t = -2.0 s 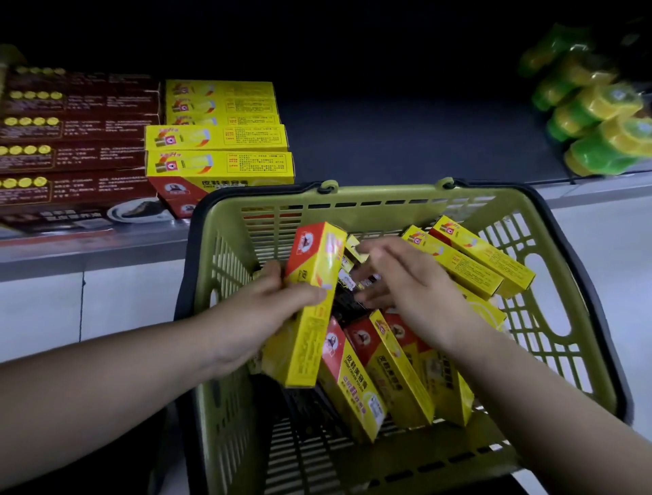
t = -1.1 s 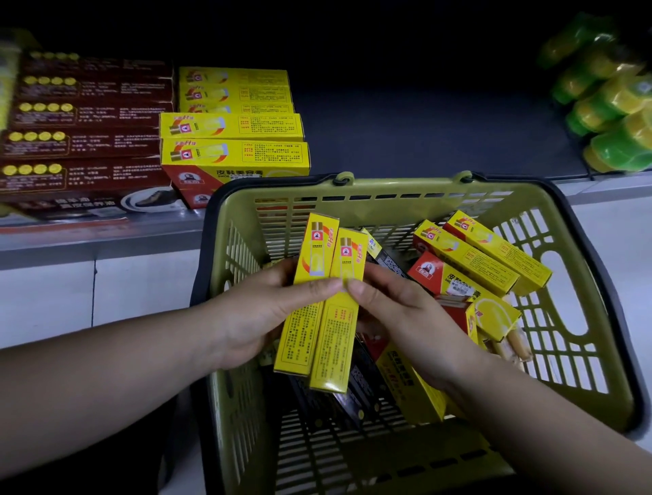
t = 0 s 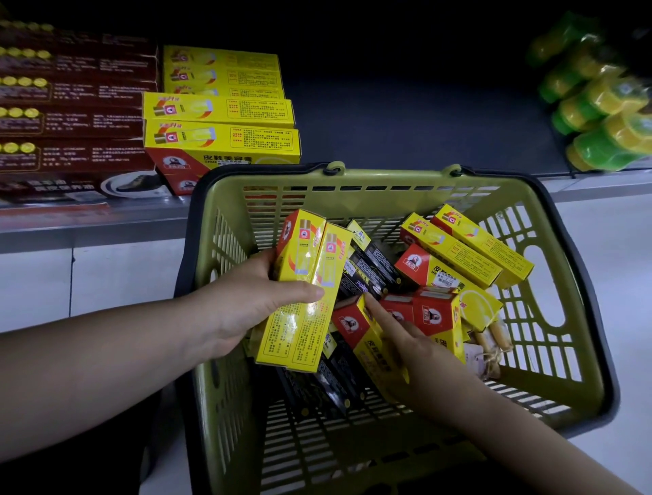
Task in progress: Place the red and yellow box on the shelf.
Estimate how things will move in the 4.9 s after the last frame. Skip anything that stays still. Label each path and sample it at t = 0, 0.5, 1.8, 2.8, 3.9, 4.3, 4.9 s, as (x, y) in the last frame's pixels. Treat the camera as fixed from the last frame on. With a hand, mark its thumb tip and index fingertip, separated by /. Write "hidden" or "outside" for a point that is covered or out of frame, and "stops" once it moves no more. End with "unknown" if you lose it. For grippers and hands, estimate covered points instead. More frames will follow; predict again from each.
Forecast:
red and yellow shoe polish box: (289, 289) (286, 230) (90, 139) (122, 124) (222, 19) (208, 40) (214, 39)
red and yellow shoe polish box: (320, 298) (328, 228) (134, 116) (208, 54) (216, 60) stops
red and yellow shoe polish box: (371, 345) (380, 231) (217, 74) (219, 81) stops
red and yellow shoe polish box: (450, 250) (450, 250) (450, 250) (450, 250) (450, 250) (450, 250) (437, 242)
left hand: (323, 294)/(321, 262) (322, 226)/(319, 186) (128, 112)/(137, 105) (126, 70)/(162, 107) (225, 134)/(203, 63) (217, 130)/(200, 65) (358, 251)/(372, 210)
right hand: (375, 379)/(372, 290) (369, 278)/(371, 219) (261, 148)/(243, 65) (237, 69)/(205, 33) (249, 31)/outside (234, 62)/(231, 21) (438, 240)/(429, 214)

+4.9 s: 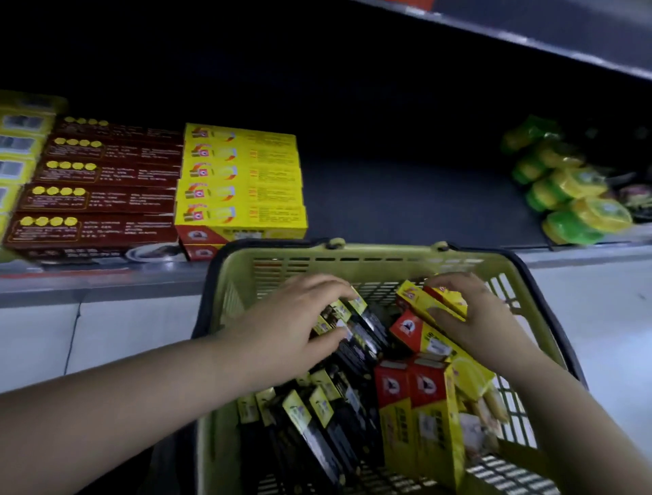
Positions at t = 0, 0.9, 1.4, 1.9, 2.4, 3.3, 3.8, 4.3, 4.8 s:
red and yellow shoe polish box: (430, 308) (368, 330) (348, 340) (333, 331) (239, 230) (212, 214) (251, 178) (231, 195) (233, 197)
red and yellow shoe polish box: (450, 299) (450, 299) (459, 308) (351, 302) (340, 168) (234, 119) (241, 119) stops
left hand: (356, 324)/(369, 285) (345, 314)/(353, 312) (331, 301)/(333, 308) (327, 296)/(327, 279) (232, 195)/(243, 198) (198, 180)/(208, 189) (149, 176)/(135, 154) (198, 230)/(179, 167) (193, 230)/(169, 177)
right hand: (429, 310)/(420, 285) (346, 364)/(357, 322) (465, 328)/(475, 312) (350, 347)/(355, 307) (346, 177)/(347, 154) (248, 122)/(247, 100) (273, 186)/(261, 151) (274, 214)/(247, 163) (272, 214)/(250, 159)

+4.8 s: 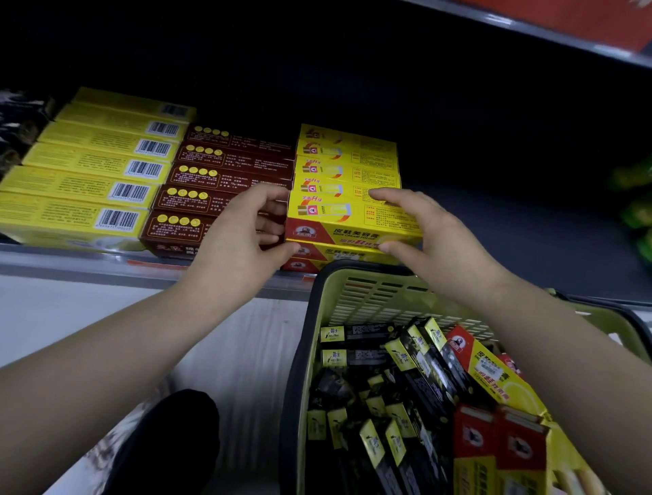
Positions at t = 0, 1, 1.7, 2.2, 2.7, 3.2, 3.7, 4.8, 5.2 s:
red and yellow shoe polish box: (491, 371) (482, 366) (441, 381) (415, 400) (421, 419) (408, 405) (403, 405) (406, 388) (394, 361)
red and yellow shoe polish box: (523, 454) (523, 454) (529, 469) (534, 480) (484, 421) (451, 401) (448, 400) (453, 382) (449, 343)
red and yellow shoe polish box: (475, 452) (475, 452) (475, 452) (475, 452) (475, 452) (475, 452) (470, 450) (487, 390) (529, 252)
left hand: (304, 246)/(299, 196) (452, 391)/(463, 385) (475, 397)/(461, 379) (452, 405)/(443, 385) (472, 418)/(466, 408) (453, 407)/(449, 390) (462, 415)/(448, 387) (459, 390)/(449, 355) (463, 347)/(431, 307)
right hand: (379, 239)/(368, 183) (495, 395)/(501, 361) (454, 446)/(457, 400) (526, 474)/(540, 435) (501, 403)/(499, 377) (524, 406)/(522, 380) (460, 469)/(480, 394) (458, 416)/(469, 367) (525, 283)/(525, 249)

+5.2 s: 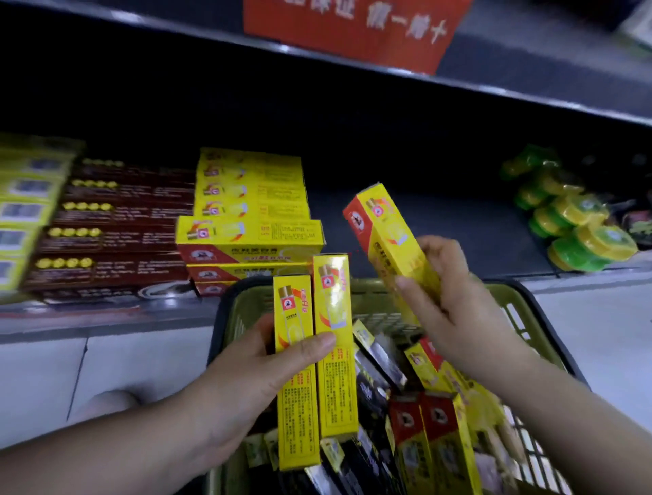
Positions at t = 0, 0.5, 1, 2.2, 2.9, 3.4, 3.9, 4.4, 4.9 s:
red and yellow shoe polish box: (295, 371) (196, 365) (182, 345) (176, 305) (176, 288) (165, 273) (230, 211) (258, 152) (247, 162)
red and yellow shoe polish box: (335, 345) (264, 330) (247, 307) (273, 181) (250, 182) stops
red and yellow shoe polish box: (392, 250) (235, 195) (241, 203) (249, 206) stops
left hand: (342, 347)/(329, 311) (248, 325)/(264, 302) (223, 309)/(252, 298) (212, 265)/(233, 255) (202, 247)/(228, 234) (197, 225)/(219, 227) (243, 244)/(261, 246) (222, 262)/(224, 231) (217, 258)/(227, 229)
right hand: (398, 278)/(403, 246) (269, 197)/(248, 165) (274, 258)/(264, 186) (286, 220)/(286, 175) (271, 192)/(258, 169) (277, 194)/(268, 166) (286, 258)/(288, 211) (296, 161)/(282, 129) (283, 172)/(272, 151)

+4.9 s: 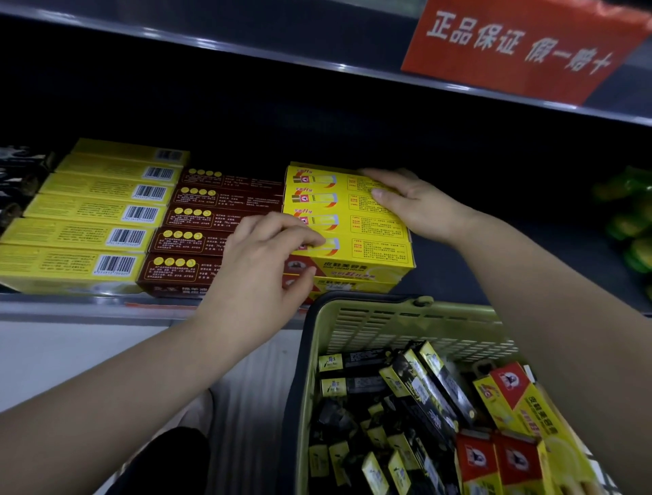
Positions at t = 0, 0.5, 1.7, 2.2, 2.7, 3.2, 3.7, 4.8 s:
red and yellow shoe polish box: (520, 464) (520, 464) (414, 435) (415, 440) (422, 444) (404, 445) (404, 441) (415, 411)
red and yellow shoe polish box: (477, 463) (477, 463) (477, 463) (491, 492) (493, 477) (447, 457) (447, 452) (464, 420)
red and yellow shoe polish box: (497, 404) (497, 404) (497, 404) (497, 404) (497, 404) (497, 404) (479, 401) (495, 428)
left hand: (310, 271)/(322, 244) (451, 390)/(469, 358) (450, 444)/(427, 403) (441, 436)/(438, 415) (456, 452)/(436, 400) (447, 465)/(433, 419) (444, 461)/(431, 417) (466, 424)/(442, 372)
right hand: (370, 189)/(358, 168) (522, 384)/(508, 375) (479, 384)/(466, 395) (479, 475)/(497, 439) (482, 425)/(495, 406) (503, 393)/(498, 385) (467, 424)/(496, 386) (486, 412)/(488, 379)

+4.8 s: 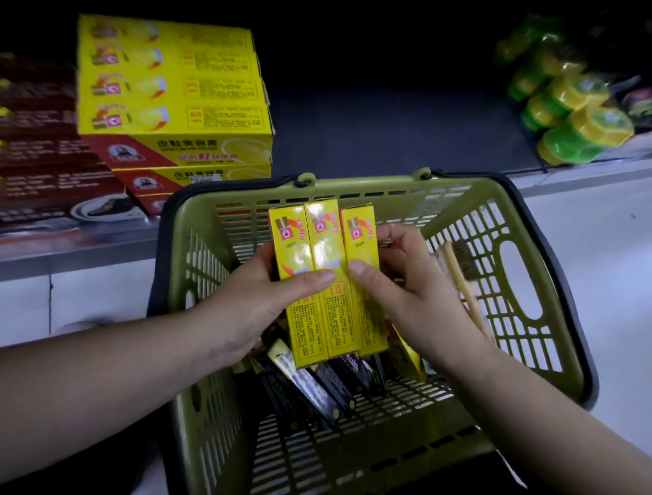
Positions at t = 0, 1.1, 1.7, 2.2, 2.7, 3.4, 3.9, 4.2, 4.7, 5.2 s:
red and yellow shoe polish box: (297, 286) (56, 173) (69, 165) (48, 155) (67, 158) (75, 159) (84, 87) (160, 74) (153, 83) (153, 81)
red and yellow shoe polish box: (332, 279) (115, 142) (125, 137) (106, 111) outside outside outside stops
red and yellow shoe polish box: (365, 280) outside (154, 8) outside stops
left hand: (335, 282)/(329, 246) (103, 143)/(141, 127) (117, 135)/(141, 120) (108, 127)/(139, 111) (119, 130)/(143, 118) (120, 125)/(146, 122) (117, 109)/(135, 106) (91, 140)/outside (112, 130)/(32, 51) (153, 185)/(82, 148)
right hand: (352, 266)/(363, 239) outside (185, 26)/outside (95, 155)/(106, 81) outside outside (181, 166)/(164, 93) (223, 98)/(184, 32) (249, 137)/(234, 47) (269, 155)/(278, 65)

